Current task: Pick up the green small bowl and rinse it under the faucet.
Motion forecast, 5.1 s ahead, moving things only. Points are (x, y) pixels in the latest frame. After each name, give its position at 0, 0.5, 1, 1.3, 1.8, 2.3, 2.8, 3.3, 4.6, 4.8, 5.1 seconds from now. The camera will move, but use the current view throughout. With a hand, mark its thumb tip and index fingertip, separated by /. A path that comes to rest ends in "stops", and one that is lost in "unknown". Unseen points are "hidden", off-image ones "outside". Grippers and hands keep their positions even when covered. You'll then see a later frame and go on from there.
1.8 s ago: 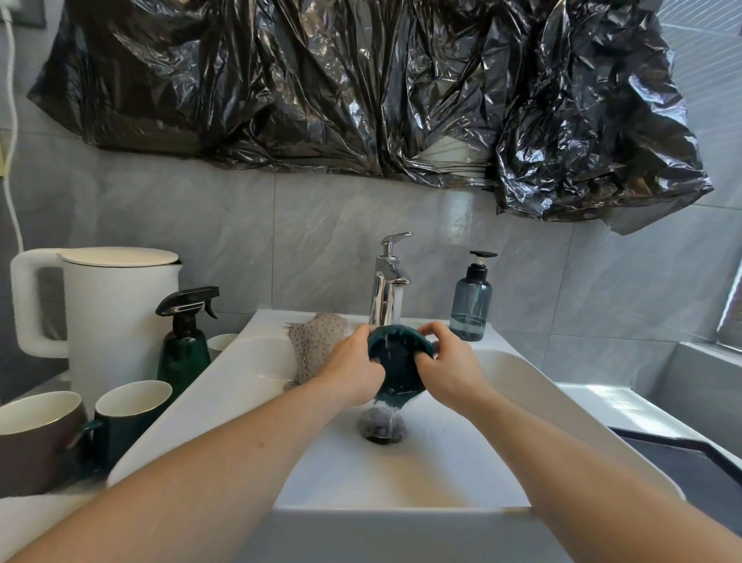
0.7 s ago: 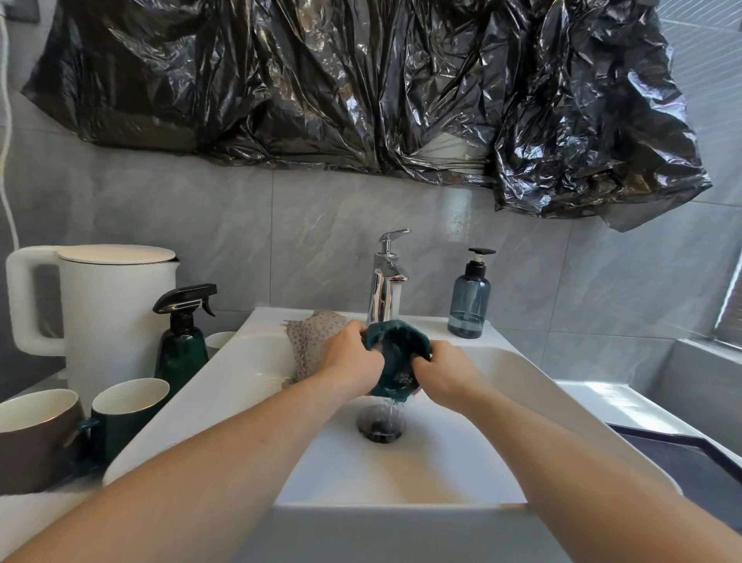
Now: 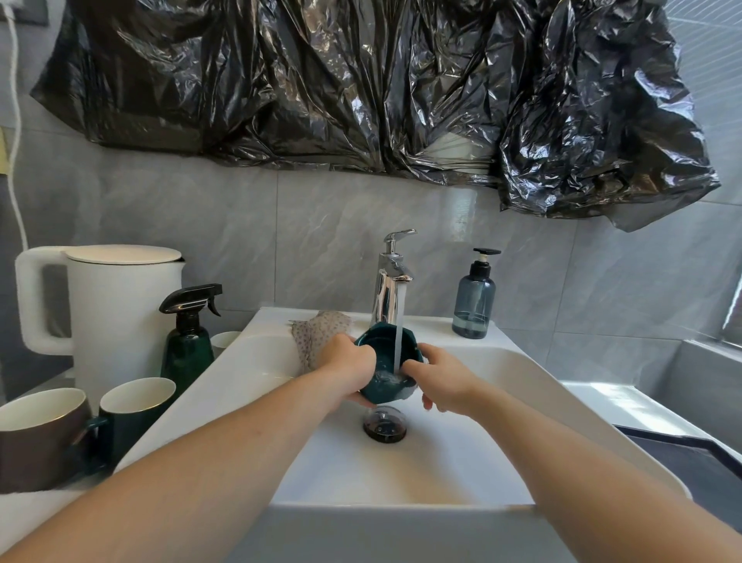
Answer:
small dark green faceted bowl: (390, 362) (396, 361) (404, 362) (404, 363) (402, 367) (402, 367) (402, 369) (402, 374) (406, 374) (399, 371) (390, 363)
left hand: (359, 359)/(363, 350) (382, 335)/(391, 351) (378, 340)/(386, 362) (376, 343)/(381, 365) (372, 340)/(375, 365) (373, 340)/(377, 367) (372, 341)/(375, 371) (374, 347)/(375, 373) (389, 366)/(388, 341) (366, 374)/(375, 347) (357, 361)/(366, 340)
right hand: (405, 363)/(403, 348) (416, 340)/(407, 368) (426, 331)/(421, 366) (425, 332)/(424, 371) (427, 341)/(419, 373) (427, 347)/(418, 377) (427, 348)/(419, 380) (426, 360)/(424, 387) (432, 366)/(421, 355) (418, 359)/(408, 352) (402, 358)/(398, 342)

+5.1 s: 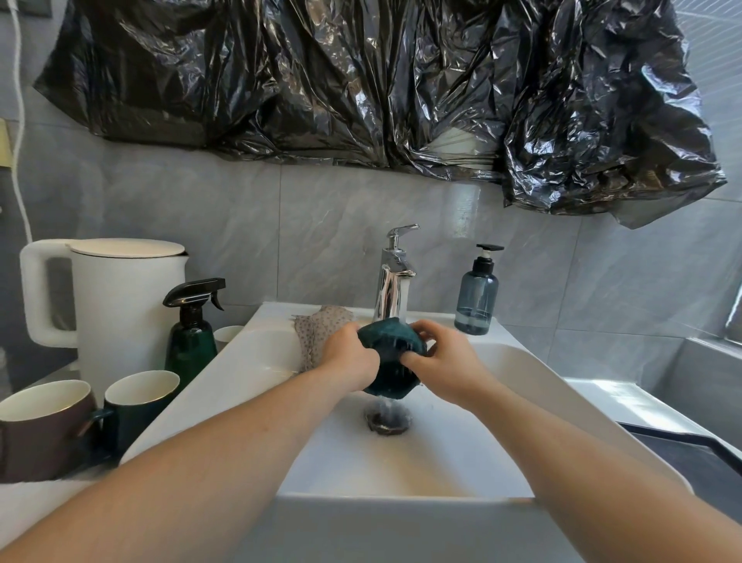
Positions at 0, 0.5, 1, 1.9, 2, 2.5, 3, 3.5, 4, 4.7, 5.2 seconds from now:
small dark green faceted bowl: (392, 358) (397, 371) (386, 343) (386, 342) (379, 334) (396, 365) (391, 349) (398, 361) (399, 362) stops
left hand: (359, 356)/(368, 335) (372, 355)/(377, 345) (356, 339)/(358, 323) (356, 335)/(359, 329) (353, 331)/(350, 325) (377, 359)/(384, 339) (367, 351)/(368, 339) (381, 334)/(390, 362) (376, 326)/(389, 357) (375, 332)/(385, 363) (378, 333)/(388, 365)
right hand: (405, 353)/(401, 337) (416, 350)/(410, 348) (406, 352)/(404, 337) (407, 334)/(402, 314) (401, 338)/(399, 323) (419, 347)/(410, 336) (412, 353)/(406, 343) (423, 344)/(417, 364) (427, 346)/(417, 369) stops

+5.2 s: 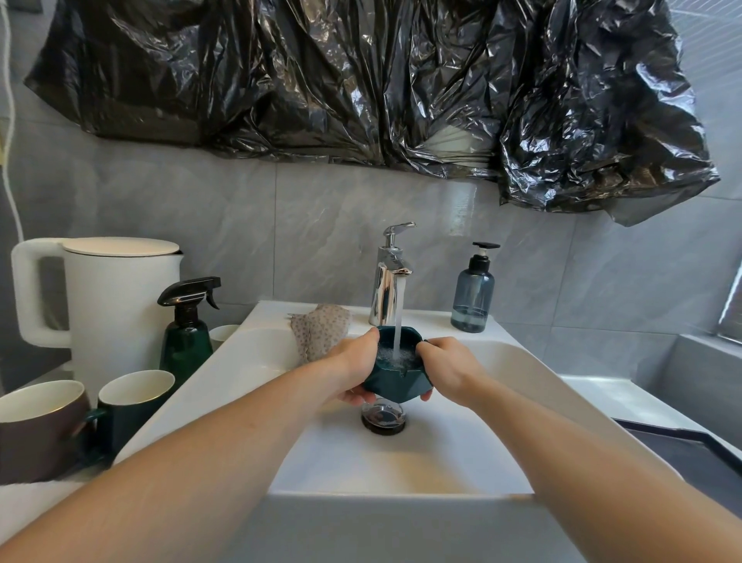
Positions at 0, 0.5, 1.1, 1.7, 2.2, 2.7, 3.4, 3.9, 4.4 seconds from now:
small dark green faceted bowl: (398, 364) (400, 362) (402, 370) (405, 357) (413, 352) (413, 349) (393, 351) (380, 345) (393, 358)
left hand: (374, 331)/(385, 363) (376, 342)/(384, 359) (370, 352)/(381, 374) (377, 336)/(391, 353) (390, 332)/(389, 316) (396, 340)/(395, 316) (370, 350)/(378, 325) (354, 354)/(357, 335) (364, 355)/(374, 339)
right hand: (425, 347)/(415, 371) (428, 345)/(422, 372) (427, 351)/(420, 375) (433, 345)/(421, 347) (432, 338)/(428, 333) (431, 342)/(430, 333) (408, 345)/(409, 331) (404, 344)/(399, 317) (414, 355)/(409, 340)

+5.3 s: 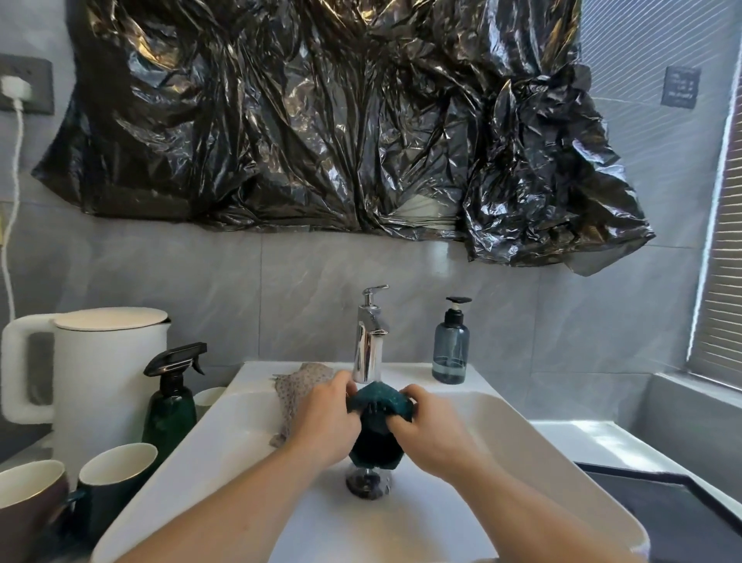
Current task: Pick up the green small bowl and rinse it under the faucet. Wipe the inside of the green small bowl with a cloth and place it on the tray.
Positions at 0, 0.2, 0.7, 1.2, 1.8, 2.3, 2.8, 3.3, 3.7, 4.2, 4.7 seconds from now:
small dark green faceted bowl: (378, 425) (367, 423) (378, 419) (385, 415) (362, 402) (338, 379) (271, 347) (265, 346) (293, 359) (337, 387) (333, 384)
gray-beige cleaning cloth: (299, 395) (299, 395) (299, 395) (299, 395) (299, 395) (299, 395) (299, 395) (299, 404) (412, 459) (462, 491) (436, 409)
left hand: (352, 402)/(359, 392) (335, 400)/(350, 387) (354, 330)/(357, 283) (374, 321)/(392, 285) (340, 407)/(349, 381) (311, 387)/(319, 360) (251, 367)/(242, 344) (245, 370)/(236, 346) (265, 377)/(264, 353) (301, 404)/(313, 373) (296, 401)/(306, 371)
right hand: (394, 416)/(393, 406) (379, 428)/(374, 406) (392, 413)/(394, 414) (401, 410)/(403, 412) (377, 426)/(382, 397) (357, 429)/(364, 374) (302, 416)/(299, 380) (321, 403)/(306, 387) (386, 394)/(403, 414) (468, 519)/(472, 507) (431, 419)/(434, 438)

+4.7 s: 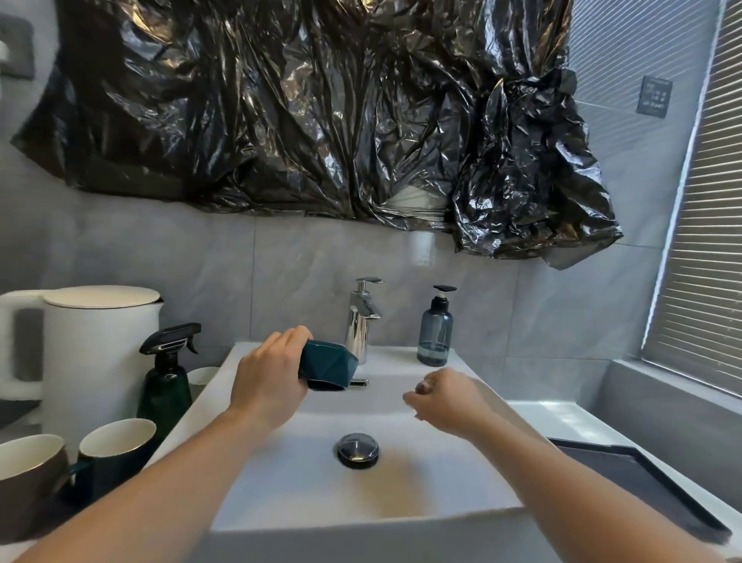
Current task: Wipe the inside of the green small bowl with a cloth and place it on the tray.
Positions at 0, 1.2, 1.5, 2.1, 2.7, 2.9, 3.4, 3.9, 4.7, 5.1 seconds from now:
small dark green faceted bowl: (328, 364) (344, 383) (334, 379) (329, 405) (335, 387) (333, 390) (346, 393) (339, 384) (338, 385) (337, 379)
gray-beige cleaning cloth: (424, 388) (410, 384) (401, 369) (378, 380) (338, 372) (324, 388) (352, 384) (328, 398) (333, 405) (338, 362)
left hand: (293, 380)/(304, 352) (309, 390)/(321, 366) (308, 380)/(315, 373) (315, 355)/(319, 398) (339, 345)/(349, 373) (325, 348)/(337, 381) (346, 352)/(344, 391) (331, 343)/(330, 374) stops
right hand: (419, 397)/(421, 414) (422, 393)/(418, 398) (381, 376)/(393, 379) (366, 380)/(361, 380) (339, 376)/(324, 369) (336, 404)/(310, 409) (357, 408)/(351, 393) (352, 427)/(334, 425) (361, 421)/(334, 416) (348, 402)/(322, 378)

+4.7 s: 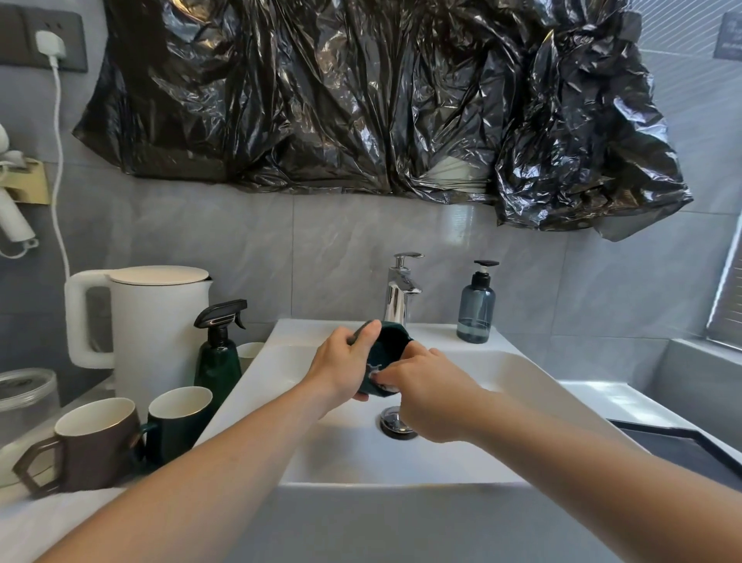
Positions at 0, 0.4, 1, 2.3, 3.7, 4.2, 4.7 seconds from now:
small dark green faceted bowl: (380, 358) (379, 352) (380, 350) (391, 332) (371, 335) (363, 337) (381, 349)
gray-beige cleaning cloth: (377, 376) (380, 336) (428, 319) (433, 333) (410, 353) (405, 349) (421, 351)
left hand: (376, 320)/(368, 344) (372, 317)/(367, 344) (388, 331)/(359, 338) (367, 308)/(368, 327) (339, 317)/(343, 313) (333, 329)/(339, 322) (366, 342)/(370, 340)
right hand: (405, 392)/(378, 387) (391, 374)/(364, 351) (444, 326)/(424, 305) (425, 359)/(417, 313) (410, 360)/(392, 319) (419, 366)/(398, 313) (415, 355)/(399, 322)

